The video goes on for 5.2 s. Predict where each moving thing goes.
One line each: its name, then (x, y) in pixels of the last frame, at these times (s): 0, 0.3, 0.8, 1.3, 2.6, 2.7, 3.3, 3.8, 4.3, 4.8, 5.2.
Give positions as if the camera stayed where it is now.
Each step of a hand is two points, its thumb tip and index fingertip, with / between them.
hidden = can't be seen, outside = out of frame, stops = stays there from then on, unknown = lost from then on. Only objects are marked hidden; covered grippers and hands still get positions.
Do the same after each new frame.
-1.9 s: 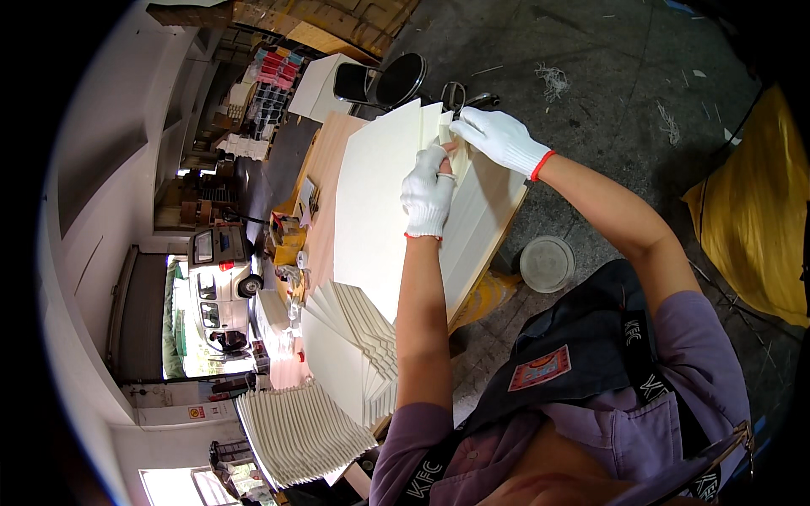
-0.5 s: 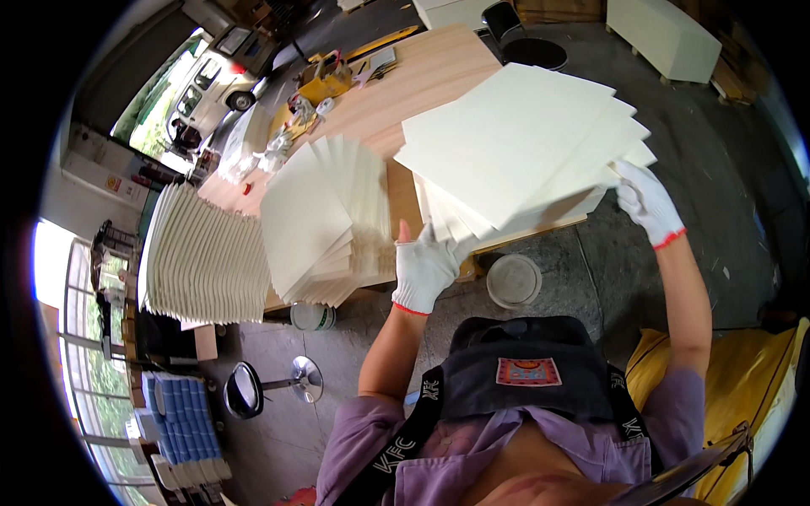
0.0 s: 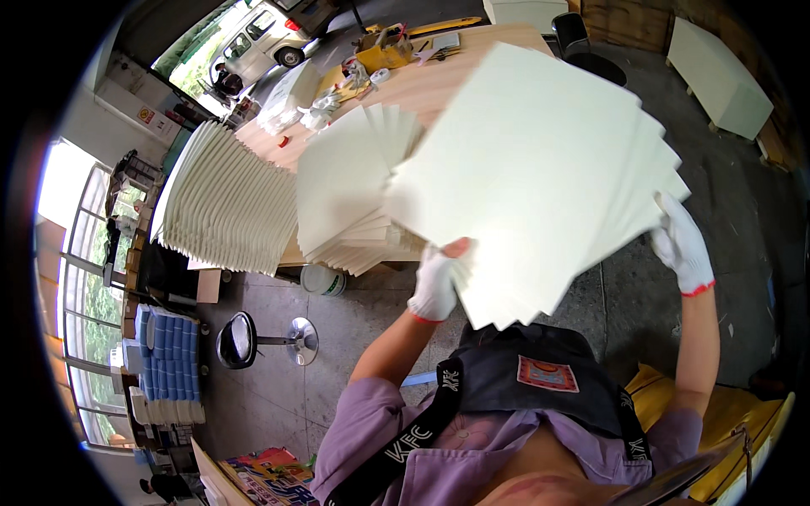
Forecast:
fanned bunch of white paper sheets: (525, 183) (345, 150) (339, 170) (351, 173) stops
fanned bunch of white paper sheets: hidden (561, 153) (561, 153) (561, 153) (561, 153) (561, 153) (561, 153) (561, 153) (561, 153) (543, 132) (546, 134)
left hand: (460, 245)/(458, 233) (338, 220)/(331, 208) (330, 210)/(332, 209) (391, 299)/(400, 297) (402, 328)/(408, 322) (408, 330)/(415, 324) (483, 309)/(487, 304) (612, 201)/(623, 185) (617, 190)/(619, 164) (624, 169)/(634, 159) (634, 181)/(641, 158)
right hand: (664, 195)/(646, 194) (614, 185)/(589, 181) (621, 219)/(601, 215) (625, 361)/(621, 359) (525, 377)/(529, 380) (531, 366)/(535, 369) (587, 325)/(587, 329) (681, 217)/(669, 213) (662, 179)/(666, 195) (665, 153)/(660, 167) (675, 163)/(663, 169)

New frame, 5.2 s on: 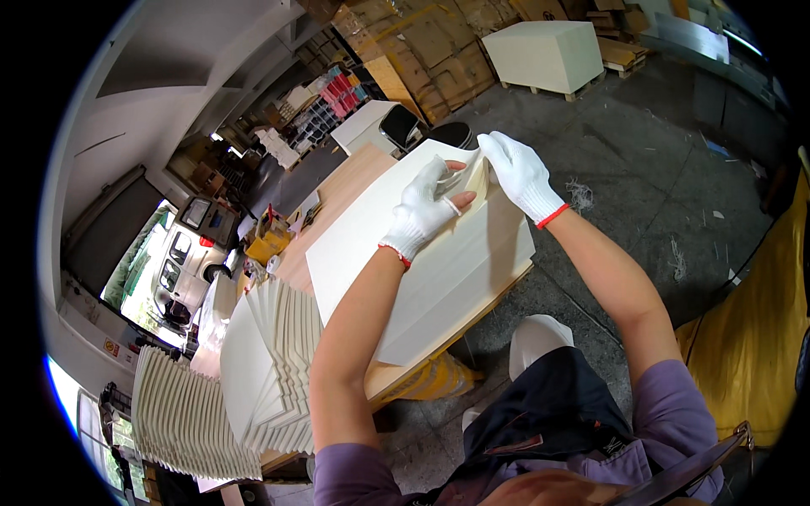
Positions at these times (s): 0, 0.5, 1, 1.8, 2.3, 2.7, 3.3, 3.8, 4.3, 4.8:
left hand: (467, 195)/(460, 169) (452, 182)/(455, 161) (460, 183)/(460, 167) (468, 190)/(464, 175) (472, 193)/(463, 177) (468, 203)/(477, 172) (463, 188)/(464, 168) (469, 194)/(465, 173) stops
right hand: (483, 136)/(489, 155) (480, 140)/(491, 157) (481, 139)/(489, 156) (483, 139)/(491, 155) (481, 141)/(492, 157) (494, 138)/(503, 150) (477, 153)/(493, 161) (486, 143)/(493, 161) stops

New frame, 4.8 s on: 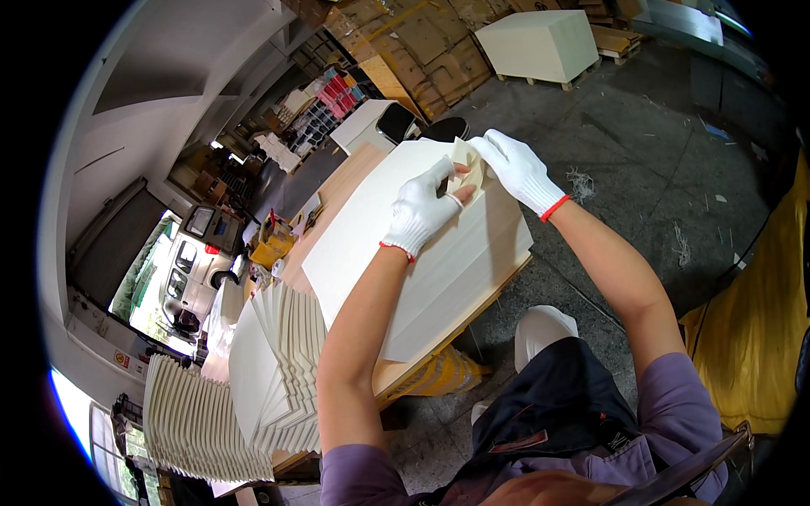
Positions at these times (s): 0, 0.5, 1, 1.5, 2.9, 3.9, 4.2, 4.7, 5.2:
left hand: (463, 188)/(459, 172) (460, 182)/(461, 168) (468, 192)/(464, 170) (461, 187)/(460, 166) (468, 188)/(462, 172) (455, 177)/(461, 162) (471, 189)/(465, 169) (470, 203)/(474, 174) (463, 185)/(456, 170)
right hand: (475, 140)/(486, 153) (475, 140)/(487, 156) (478, 141)/(489, 155) (484, 168)/(502, 162) (478, 141)/(487, 158) (475, 144)/(488, 160) (478, 143)/(487, 156) (483, 139)/(494, 154) (483, 171)/(499, 162)

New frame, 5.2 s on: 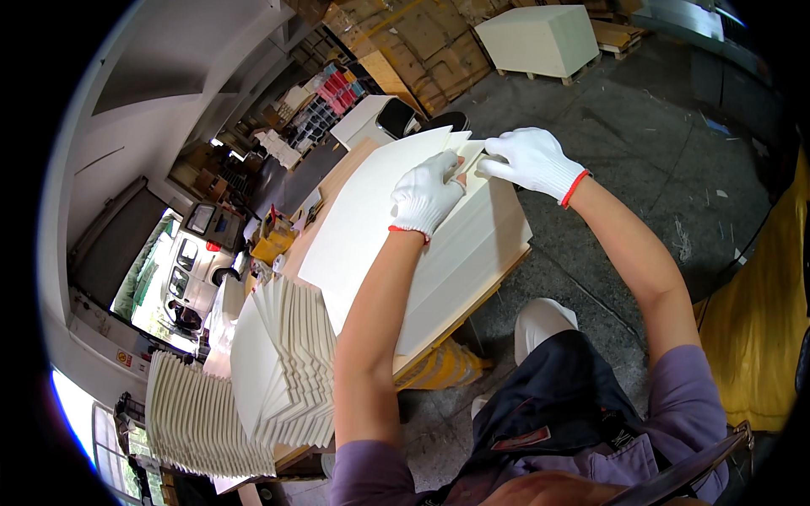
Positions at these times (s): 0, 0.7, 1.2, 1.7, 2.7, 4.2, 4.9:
fanned bunch of white paper sheets: (367, 221) (367, 222) (367, 221) (368, 222) (366, 223) (388, 296) (249, 351)
left hand: (462, 177)/(455, 163) (465, 183)/(460, 166) (468, 184)/(462, 167) (468, 182)/(465, 168) (470, 186)/(466, 167) (340, 373)/(355, 359) (243, 382)/(244, 378)
right hand: (482, 163)/(497, 154) (479, 136)/(486, 150) (479, 136)/(485, 148) (480, 138)/(489, 151) (479, 139)/(491, 150) (503, 203)/(493, 215) (447, 313)/(431, 316)

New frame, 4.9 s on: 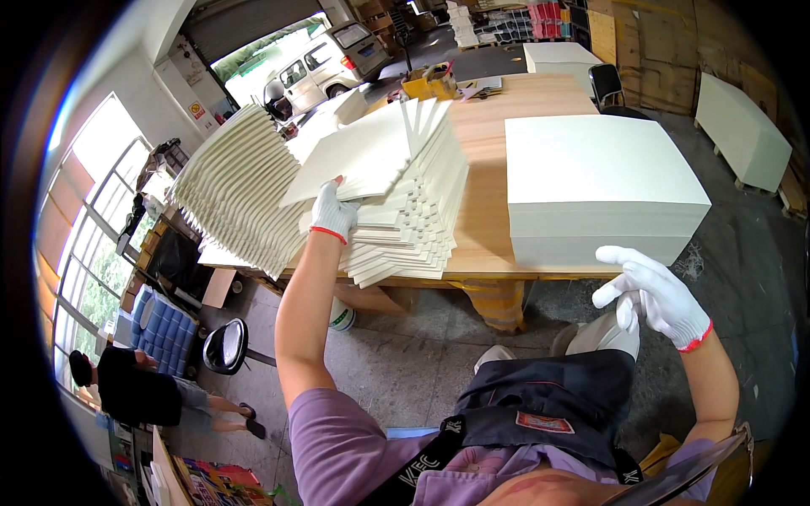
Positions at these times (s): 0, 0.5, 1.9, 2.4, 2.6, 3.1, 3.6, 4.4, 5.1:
fanned bunch of white paper sheets: (361, 154) (361, 157) (404, 147) stops
left hand: (338, 175)/(339, 173) (339, 176)/(337, 175) (673, 186)/(674, 177) (676, 194)/(677, 174) (676, 192)/(679, 172) (673, 189)/(677, 175) (675, 188)/(679, 179) (677, 198)/(679, 177) (679, 186)/(692, 168)
right hand: (630, 265)/(602, 256) (645, 276)/(619, 269) (696, 160)/(702, 177) (710, 168)/(700, 186) (711, 169)/(702, 187) (708, 169)/(700, 184) (708, 172)/(701, 187) (706, 171)/(700, 186) (702, 190)/(708, 198)

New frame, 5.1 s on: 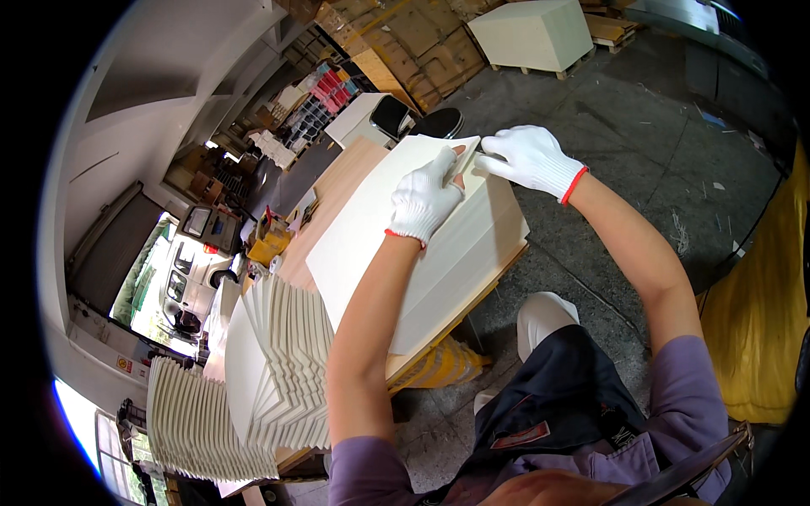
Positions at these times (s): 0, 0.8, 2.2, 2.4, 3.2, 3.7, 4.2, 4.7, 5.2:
left hand: (459, 178)/(459, 149) (455, 177)/(455, 158) (452, 180)/(460, 164) (465, 189)/(462, 168) (457, 182)/(456, 160) (463, 188)/(459, 171) stops
right hand: (480, 159)/(497, 154) (471, 139)/(477, 150) (473, 142)/(481, 148) (474, 142)/(481, 146) (480, 165)/(496, 156) (473, 143)/(478, 150) stops

